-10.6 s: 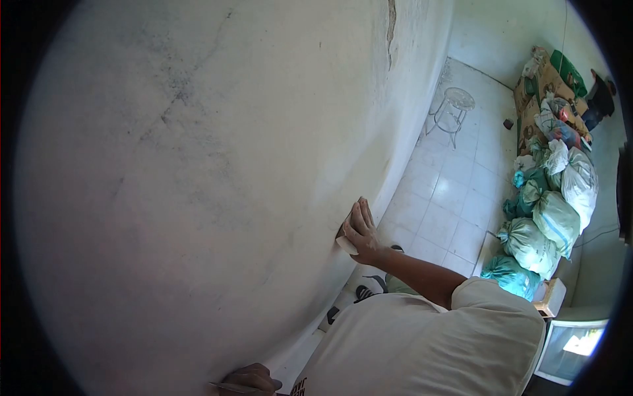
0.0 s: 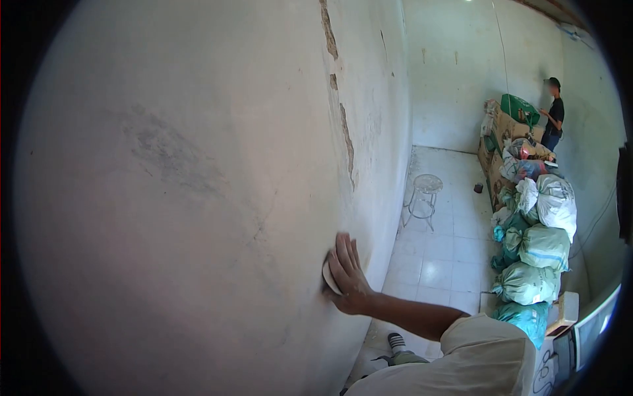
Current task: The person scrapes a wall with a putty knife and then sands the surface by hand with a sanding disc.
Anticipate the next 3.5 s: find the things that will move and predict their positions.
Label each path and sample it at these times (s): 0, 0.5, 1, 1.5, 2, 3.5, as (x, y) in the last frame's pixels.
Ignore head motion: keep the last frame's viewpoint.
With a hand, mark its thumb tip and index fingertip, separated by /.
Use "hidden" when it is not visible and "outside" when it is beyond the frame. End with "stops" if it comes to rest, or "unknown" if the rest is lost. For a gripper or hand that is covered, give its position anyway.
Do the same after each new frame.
white round sanding disc: hidden hidden (339, 238) (333, 192) (335, 211) (343, 195)
metal putty knife: hidden hidden (320, 361) (350, 331) stops

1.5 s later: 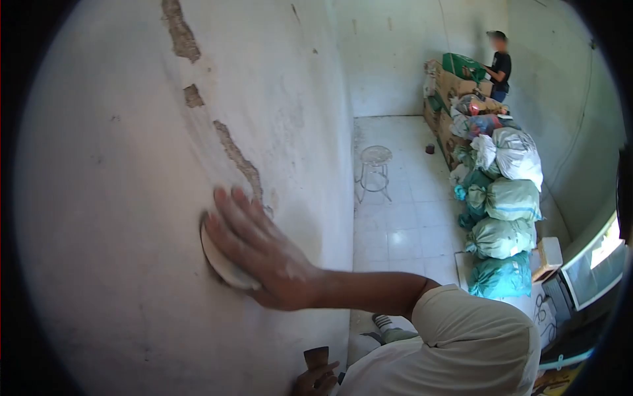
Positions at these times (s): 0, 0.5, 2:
white round sanding disc: (228, 254) (244, 268) (253, 238)
right hand: (237, 279)/(208, 216) (247, 285)/(219, 239) (258, 256)/(235, 211)

